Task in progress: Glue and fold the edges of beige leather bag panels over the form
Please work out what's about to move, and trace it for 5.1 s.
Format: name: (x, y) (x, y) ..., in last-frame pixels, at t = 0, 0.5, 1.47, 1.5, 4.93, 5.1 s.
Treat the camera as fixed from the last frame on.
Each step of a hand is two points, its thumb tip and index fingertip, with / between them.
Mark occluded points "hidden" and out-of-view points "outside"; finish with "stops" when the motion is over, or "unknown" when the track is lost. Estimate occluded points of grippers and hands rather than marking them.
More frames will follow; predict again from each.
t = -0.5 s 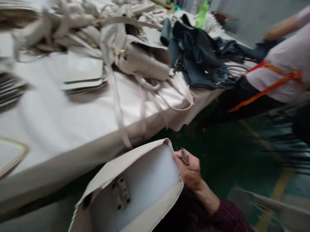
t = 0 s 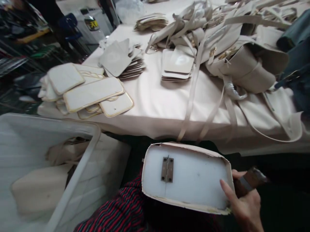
wooden folding tool with grey tape: (247, 182) (244, 159) (249, 203) (250, 204) (281, 177) (277, 176)
white plastic form with metal hinge: (188, 177) (186, 178) (178, 175) (179, 175) (150, 173) (150, 171)
open-ended beige leather bag sleeve: (187, 179) (186, 180) (177, 176) (178, 176) (203, 190) (203, 188)
long base panel with yellow glued edges: (93, 94) (93, 94) (93, 94) (93, 94) (214, 192) (211, 191)
right hand: (225, 178)/(228, 175) (220, 160)/(221, 161) (232, 204)/(230, 205) (233, 203)/(230, 205) (241, 190)/(241, 179) (234, 187)/(234, 178)

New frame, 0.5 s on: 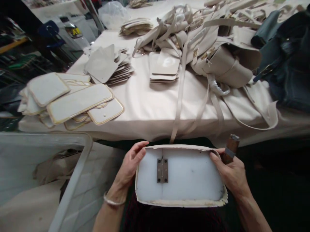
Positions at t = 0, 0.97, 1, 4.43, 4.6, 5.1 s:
wooden folding tool with grey tape: (231, 150) (238, 190) (239, 190) (261, 161) (257, 161) (235, 157)
white plastic form with metal hinge: (180, 175) (173, 173) (174, 174) (145, 176) (144, 174) hidden
open-ended beige leather bag sleeve: (180, 177) (172, 174) (173, 175) (196, 184) (196, 182) (187, 177)
long base panel with yellow glued edges: (80, 103) (80, 103) (80, 103) (204, 184) (202, 183) (183, 175)
right hand: (210, 153)/(211, 154) (225, 193)/(223, 195) (225, 192)/(223, 195) (229, 178)/(229, 168) (223, 177)/(224, 168) (209, 178)/(208, 163)

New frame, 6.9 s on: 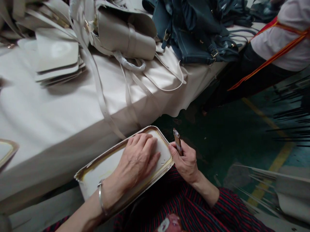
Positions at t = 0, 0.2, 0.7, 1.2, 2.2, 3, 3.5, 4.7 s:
wooden folding tool with grey tape: (178, 142) (173, 150) (174, 152) (144, 132) (139, 158) (129, 145) (170, 208) (154, 174)
open-ended beige leather bag sleeve: (125, 171) (125, 171) (124, 174) (129, 173) (128, 172) (123, 181) (125, 176) (125, 175)
long base panel with yellow glued edges: (125, 169) (125, 169) (123, 173) (128, 175) (129, 174) (123, 181) (124, 176) (124, 174)
left hand: (158, 153)/(158, 140) (157, 149)/(164, 134) (161, 156)/(167, 145) (82, 167)/(90, 163) (117, 166)/(120, 150) (128, 208)/(125, 188) (122, 211)/(123, 209) (152, 198)/(153, 181)
right hand: (171, 148)/(170, 148) (172, 151)/(168, 150) (168, 151)/(168, 154) (144, 128)/(140, 132) (142, 143)/(138, 142) (122, 165)/(137, 162) (162, 181)/(161, 179) (169, 162)/(167, 168)

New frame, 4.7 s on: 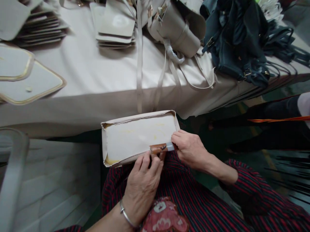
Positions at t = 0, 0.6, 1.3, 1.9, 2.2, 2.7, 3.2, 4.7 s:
wooden folding tool with grey tape: (163, 148) (191, 141) (183, 127) (221, 124) (209, 126) (174, 105) (168, 111) (213, 121)
left hand: (155, 165)/(161, 153) (176, 145)/(177, 145) (170, 143)/(175, 141) (173, 158)/(181, 146) (171, 154)/(183, 143) (167, 118)/(172, 109) (164, 124)/(167, 119) (167, 143)/(174, 133)
right hand: (179, 143)/(176, 147) (194, 131)/(191, 138) (184, 118)/(183, 126) (217, 120)/(214, 122) (204, 121)/(202, 123) (176, 104)/(171, 107) (170, 113)/(164, 112) (211, 113)/(206, 118)

